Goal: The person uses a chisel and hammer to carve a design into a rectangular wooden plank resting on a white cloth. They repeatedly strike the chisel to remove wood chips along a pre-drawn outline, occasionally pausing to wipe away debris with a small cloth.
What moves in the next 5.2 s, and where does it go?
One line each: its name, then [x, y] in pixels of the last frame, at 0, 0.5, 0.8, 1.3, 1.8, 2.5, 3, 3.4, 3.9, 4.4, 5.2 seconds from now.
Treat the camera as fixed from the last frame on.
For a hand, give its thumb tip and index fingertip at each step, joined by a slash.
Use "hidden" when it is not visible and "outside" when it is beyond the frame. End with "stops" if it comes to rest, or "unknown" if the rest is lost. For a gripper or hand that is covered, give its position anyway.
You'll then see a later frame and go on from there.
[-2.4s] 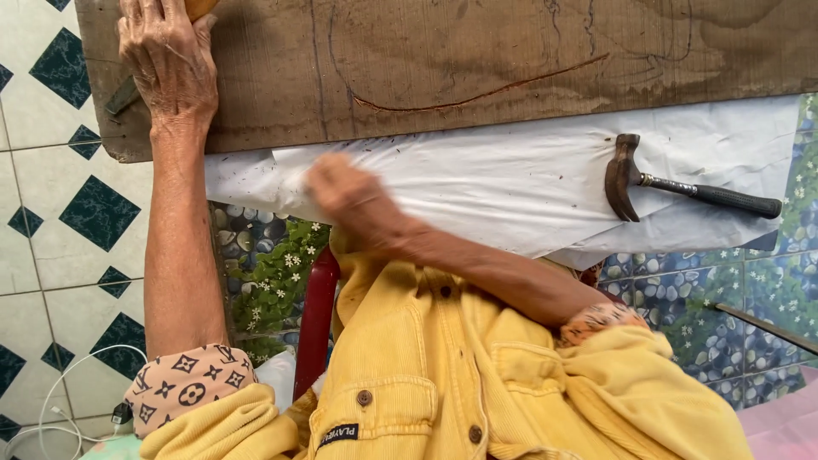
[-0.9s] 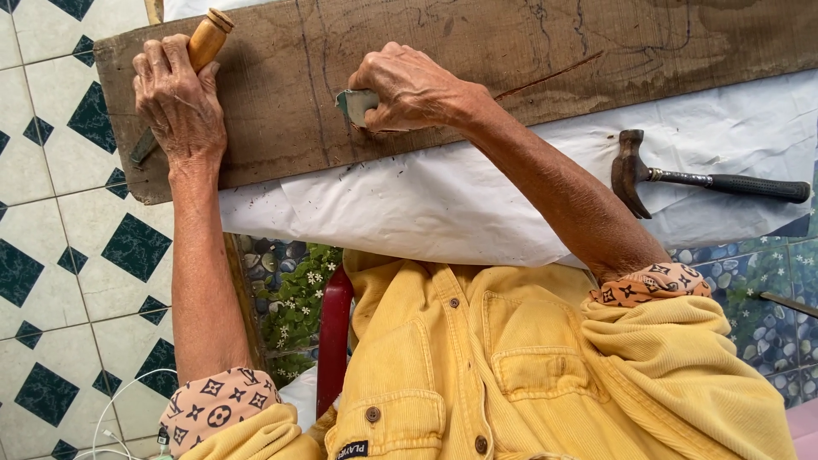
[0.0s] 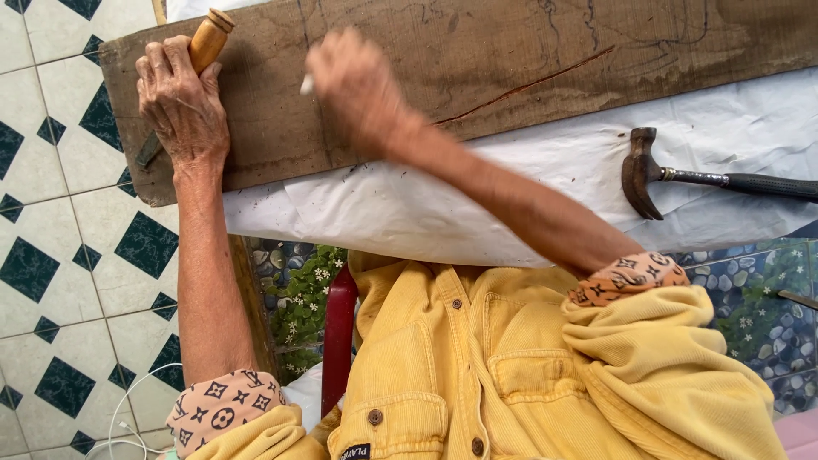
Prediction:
wooden-handled chisel: [187, 86] [182, 78] [183, 86] [182, 88] [178, 95] [178, 92] [172, 98] [173, 97] [173, 97] [176, 89] [181, 90]
small folded white and teal cloth: [309, 84] [360, 104] [361, 106] [360, 104] [384, 71] [348, 102] [360, 118] [383, 48] [371, 84] [376, 82] [365, 139]
left hand: [214, 57]/[184, 46] [211, 57]/[180, 46] [214, 52]/[173, 37] [217, 56]/[171, 37] [217, 54]/[169, 42] [212, 56]/[167, 36] [212, 51]/[190, 64] [213, 56]/[170, 45] [210, 57]/[163, 38] [206, 59]/[171, 49] [211, 63]/[182, 54]
right hand: [326, 74]/[320, 86] [373, 114]/[375, 107] [377, 117]/[372, 108] [375, 118]/[379, 107] [388, 91]/[381, 68] [348, 102]/[352, 106] [348, 118]/[356, 103] [385, 64]/[397, 65] [345, 111]/[355, 113] [361, 111]/[363, 63] [381, 129]/[355, 132]

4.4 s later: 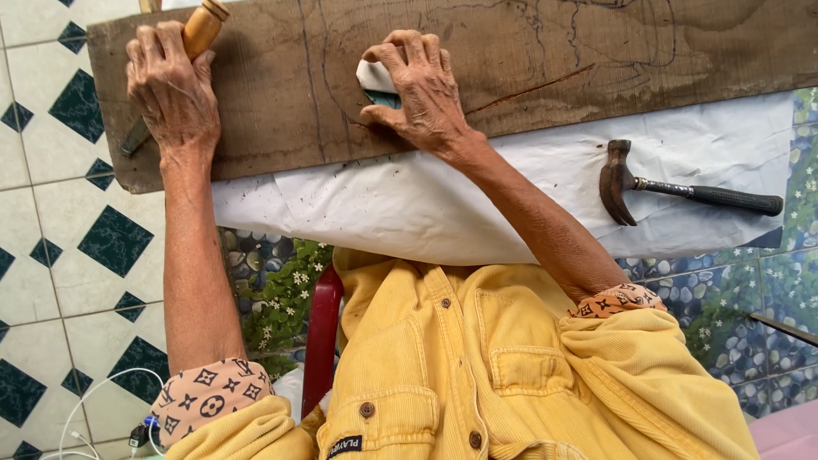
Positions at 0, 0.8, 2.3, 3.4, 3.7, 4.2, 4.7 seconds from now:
small folded white and teal cloth: [378, 82] [359, 135] hidden [464, 103] [462, 122] [532, 58] [338, 226]
left hand: [208, 49]/[175, 35] [212, 54]/[185, 42] [212, 46]/[186, 33] [219, 58]/[179, 45] [220, 62]/[184, 52] [215, 55]/[187, 46] [218, 58]/[191, 46]
right hand: [362, 109]/[367, 63] [383, 126]/[359, 127] [354, 200]/[343, 197] [517, 84]/[521, 54] [509, 91]/[506, 62] [551, 65]/[557, 8] [373, 202]/[353, 194]

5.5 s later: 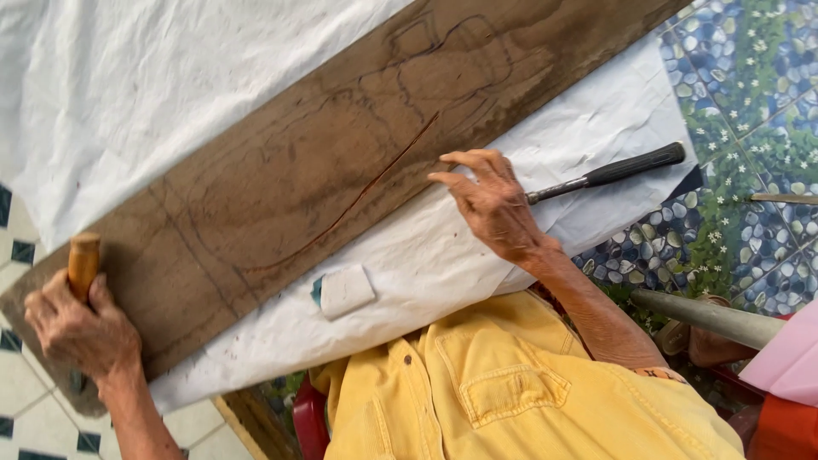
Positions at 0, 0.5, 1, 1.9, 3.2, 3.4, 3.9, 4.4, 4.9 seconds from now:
wooden-handled chisel: [80, 304] [94, 293] [195, 336] [106, 293] [306, 312] [258, 318] [405, 141] [384, 49] [389, 35]
small folded white and teal cloth: [344, 291] [344, 291] [344, 291] [344, 291] [332, 275] [278, 273] stops
long wooden plank with drawn outline: [362, 138] [362, 138] [356, 134] [341, 125] [325, 118] stops
left hand: [99, 268]/[68, 276] [102, 284]/[83, 280] [219, 321]/[190, 310] [138, 260]/[110, 253] [345, 302]/[317, 262] [300, 301]/[247, 261] [438, 140]/[426, 114] [422, 44]/[403, 23] [427, 32]/[408, 14]
right hand: [456, 184]/[431, 173] [692, 24]/outside outside [700, 86]/[714, 77] [563, 193]/[573, 183] [562, 196]/[567, 178] [557, 189]/[563, 173] [555, 187]/[564, 172] [558, 179]/[565, 166]

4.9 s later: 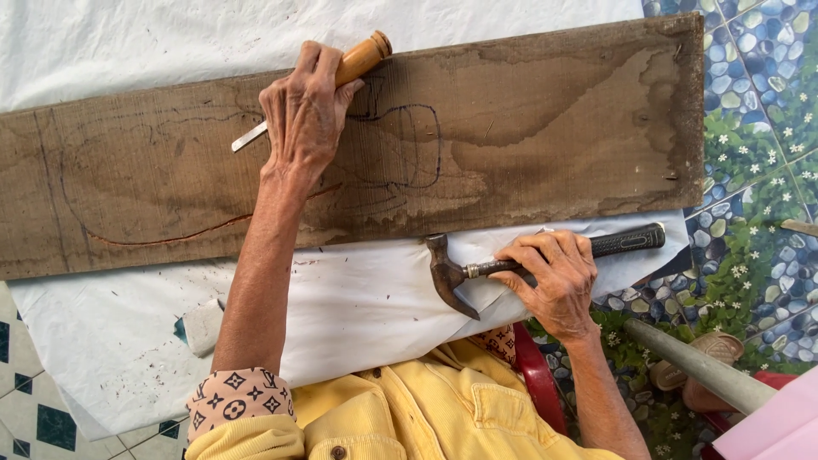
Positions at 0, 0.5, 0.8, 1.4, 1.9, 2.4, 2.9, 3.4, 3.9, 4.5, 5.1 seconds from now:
wooden-handled chisel: [314, 89] [321, 84] [318, 86] [316, 91] [315, 93] [338, 97] [492, 169] [492, 174] [497, 174] [492, 185] [486, 183]
black-handled claw hammer: [524, 261] [524, 261] [524, 261] [524, 261] [524, 261] [524, 261] [524, 261] [524, 261] [525, 260] [760, 264] [654, 211]
left hand: [363, 81]/[333, 67] [365, 67]/[338, 65] [360, 67]/[335, 66] [358, 69]/[331, 65] [357, 76]/[326, 68] [377, 80]/[356, 62] [535, 181]/[530, 141] [529, 183]/[523, 146] [532, 183]/[525, 144] [527, 195]/[496, 183] [519, 187]/[488, 181]
right hand: [487, 270]/[501, 253] [488, 262]/[501, 248] [487, 263]/[499, 250] [483, 271]/[500, 249] [478, 275]/[494, 253] [480, 276]/[497, 256] [482, 271]/[490, 254] [483, 266]/[492, 252] [484, 266]/[489, 257] [706, 274]/[710, 264] [621, 220]/[620, 197]

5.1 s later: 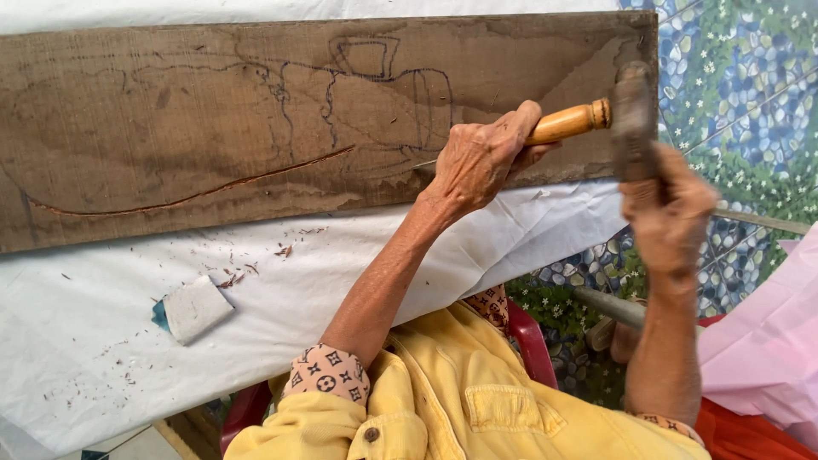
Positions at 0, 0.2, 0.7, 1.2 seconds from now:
black-handled claw hammer: [642, 166] [693, 158] [665, 183] [619, 176]
right hand: [630, 168]/[627, 149] [687, 151]/[666, 133] [653, 166]/[640, 152] [603, 172]/[589, 157]

